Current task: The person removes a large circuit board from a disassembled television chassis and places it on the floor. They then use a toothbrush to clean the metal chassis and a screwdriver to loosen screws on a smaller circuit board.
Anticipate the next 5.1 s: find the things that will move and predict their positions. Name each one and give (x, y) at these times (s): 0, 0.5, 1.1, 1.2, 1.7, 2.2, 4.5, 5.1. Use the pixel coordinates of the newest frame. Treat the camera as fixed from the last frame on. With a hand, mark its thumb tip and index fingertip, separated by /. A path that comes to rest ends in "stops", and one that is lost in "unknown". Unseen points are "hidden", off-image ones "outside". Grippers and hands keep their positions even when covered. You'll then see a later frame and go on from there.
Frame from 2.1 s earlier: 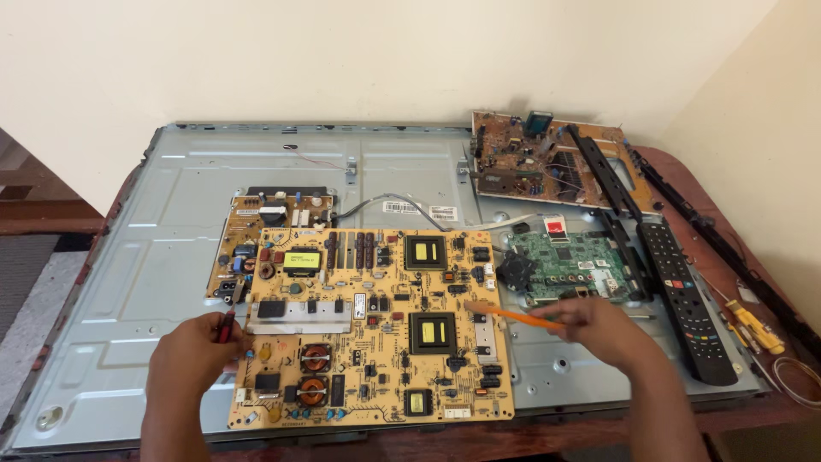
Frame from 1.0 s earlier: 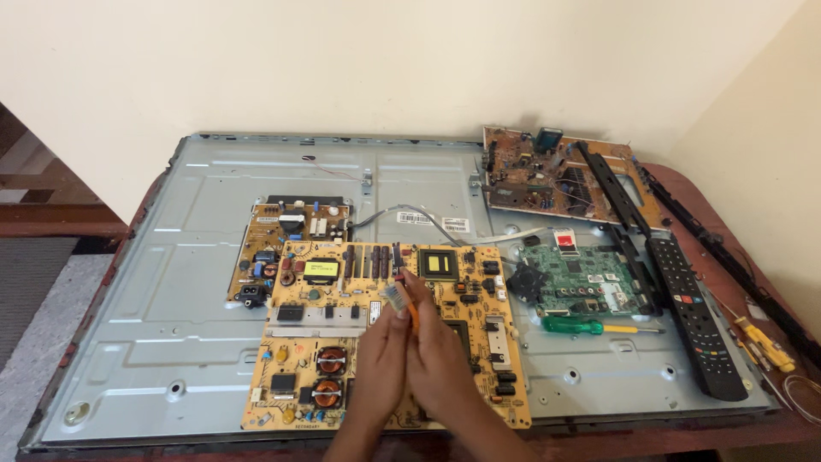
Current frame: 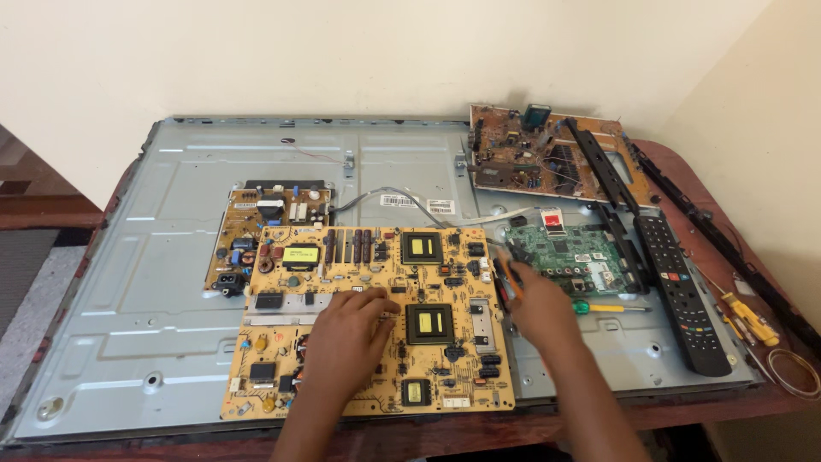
large yellow circuit board: (375, 320) (390, 314) (389, 311) (390, 301) (410, 281) (38, 385) outside outside
orange toothbrush: (512, 278) (523, 350) stops
left hand: (391, 321)/(391, 312) (281, 310)/(239, 291) (287, 304)/(268, 290) (284, 299)/(265, 283) (260, 291)/(290, 288) outside outside (241, 385)/(235, 363)
right hand: (507, 303)/(514, 261) (480, 281)/(504, 239) (492, 277)/(508, 240) (505, 269)/(516, 238) (574, 232)/(576, 203) (348, 261)/(346, 171) (208, 404)/(194, 346) (348, 402)/(329, 351)

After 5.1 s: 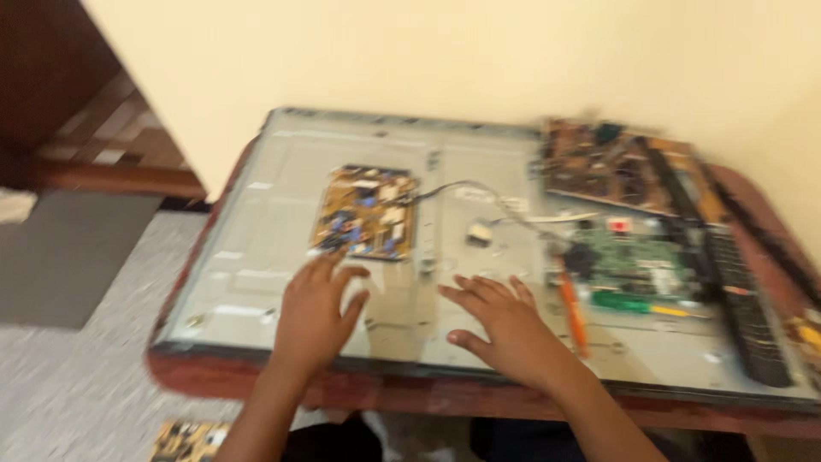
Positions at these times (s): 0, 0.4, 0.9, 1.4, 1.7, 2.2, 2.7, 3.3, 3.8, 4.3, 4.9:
orange toothbrush: (571, 308) (593, 283) (590, 285) (486, 287) (535, 314) (409, 325) (428, 324) (472, 299) (472, 330) (446, 330) (514, 274)
left hand: (363, 292)/(361, 272) (473, 275)/(471, 246) (473, 269)/(474, 240) (441, 255)/(442, 212) (412, 230)/(411, 201) (404, 218)/(398, 196) (402, 215)/(397, 197) (415, 231)/(415, 213) (455, 359)/(446, 354) (447, 348)/(442, 349) (465, 306)/(456, 302)
right hand: (452, 336)/(443, 286) (578, 312)/(583, 285) (586, 322)/(593, 278) (516, 313)/(504, 288) (590, 346)/(548, 316) (420, 332)/(427, 327) (442, 342)/(428, 324) (495, 349)/(489, 311) (493, 363)/(498, 356) (465, 358)/(480, 358) (523, 320)/(521, 274)

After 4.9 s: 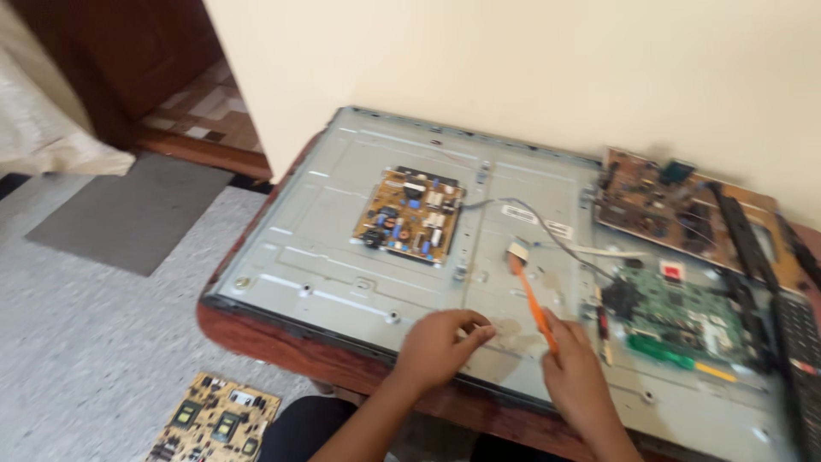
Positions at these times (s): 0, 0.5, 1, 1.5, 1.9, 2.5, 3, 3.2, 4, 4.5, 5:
orange toothbrush: (535, 308) (436, 292) (335, 322) (296, 334) (385, 355) (392, 354) (291, 334) (336, 356) (246, 293) (229, 283) (344, 270)
left hand: (488, 335)/(480, 332) (421, 299)/(424, 295) (319, 339)/(321, 324) (261, 352)/(277, 334) (346, 370)/(357, 350) (356, 366)/(363, 350) (268, 358)/(269, 336) (311, 368)/(309, 352) (244, 312)/(243, 299) (224, 297)/(216, 291) (315, 283)/(321, 275)
right hand: (543, 354)/(542, 309) (510, 346)/(504, 309) (544, 330)/(545, 286) (537, 337)/(539, 289) (524, 340)/(525, 291) (522, 341)/(523, 288) (523, 341)/(524, 288) (517, 339)/(518, 287) (519, 345)/(520, 292) (513, 349)/(511, 292) (510, 354)/(506, 295)

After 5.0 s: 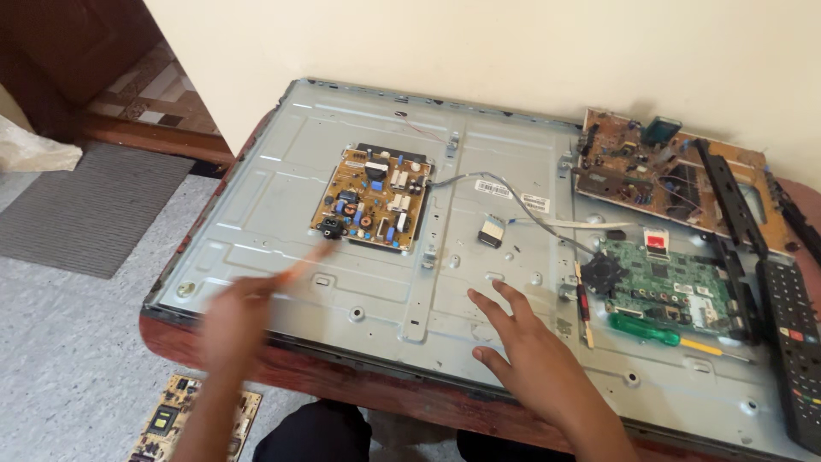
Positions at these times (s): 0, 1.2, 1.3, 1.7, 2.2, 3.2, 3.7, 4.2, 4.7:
orange toothbrush: (295, 272) (313, 332) (320, 346) (346, 356) (341, 368) (500, 315) (519, 293) (542, 301) (501, 340)
left hand: (263, 290)/(270, 280) (279, 347)/(282, 332) (288, 355)/(291, 343) (314, 361)/(323, 351) (315, 371)/(323, 360) (348, 243)/(360, 231) (400, 255)/(418, 254) (430, 269)/(435, 266) (431, 272)/(434, 265)
right hand: (477, 355)/(470, 289) (492, 353)/(487, 289) (491, 352)/(486, 289) (485, 355)/(481, 292) (483, 345)/(481, 288) (546, 337)/(524, 316) (553, 332)/(537, 314) (565, 340)/(550, 315) (537, 371)/(518, 342)

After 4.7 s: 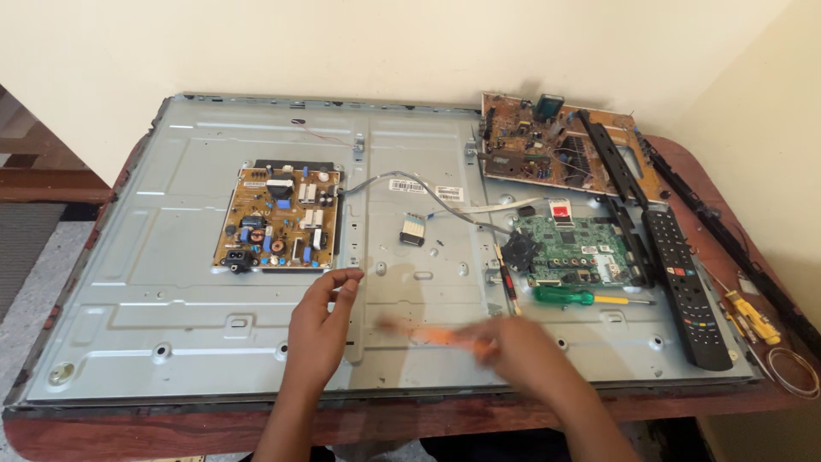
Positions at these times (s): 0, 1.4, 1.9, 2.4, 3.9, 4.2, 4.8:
orange toothbrush: (439, 336) (412, 336) (419, 332) (423, 332) (429, 326) (421, 325) (418, 325)
small black plastic piece: (520, 252) (556, 239) (687, 299) (676, 293) (743, 275) stops
black remote control: (686, 286) (686, 286) (686, 286) (670, 266) (730, 264) stops
green-handled screwdriver with yellow shaft: (593, 298) (593, 298) (593, 298) (593, 298) (593, 298) (580, 296) (604, 278)
left hand: (355, 285)/(358, 276) (391, 345)/(393, 329) (399, 341)/(397, 326) (400, 340)/(401, 324) (407, 335)/(411, 321) (400, 335)/(404, 319) (396, 335)/(401, 320)
right hand: (476, 359)/(455, 334) (570, 253)/(572, 233) (705, 320)/(711, 302) (649, 304)/(674, 276) (593, 255)/(594, 235) (560, 314)/(552, 283) (576, 286)/(579, 266)

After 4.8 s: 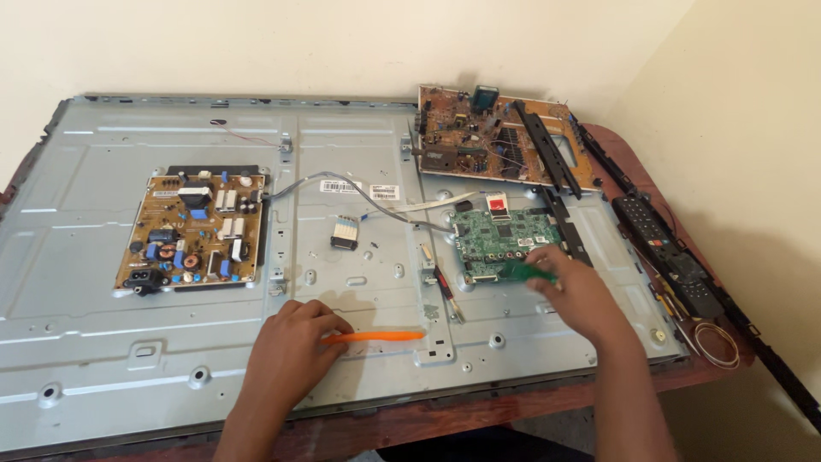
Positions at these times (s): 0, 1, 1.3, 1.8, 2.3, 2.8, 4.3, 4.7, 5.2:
orange toothbrush: (363, 336) (328, 355) (336, 359) stops
green-handled screwdriver with yellow shaft: (549, 276) (539, 296) (430, 306) (508, 302) (499, 299) (449, 303) (500, 203) (494, 195) (501, 191)
left hand: (341, 347)/(347, 330) (308, 366)/(316, 343) (335, 348)/(333, 329) (332, 339)/(333, 324) (333, 337)/(334, 323) (331, 335)/(334, 321) (390, 363)/(396, 354) (386, 356)/(393, 348) (352, 350)/(359, 343)
right hand: (525, 284)/(528, 264) (496, 305)/(508, 301) (400, 324)/(402, 315) (470, 329)/(477, 314) (458, 324)/(462, 308) (414, 326)/(410, 308) (498, 189)/(514, 176) (489, 189)/(499, 184) (493, 187)/(504, 182)

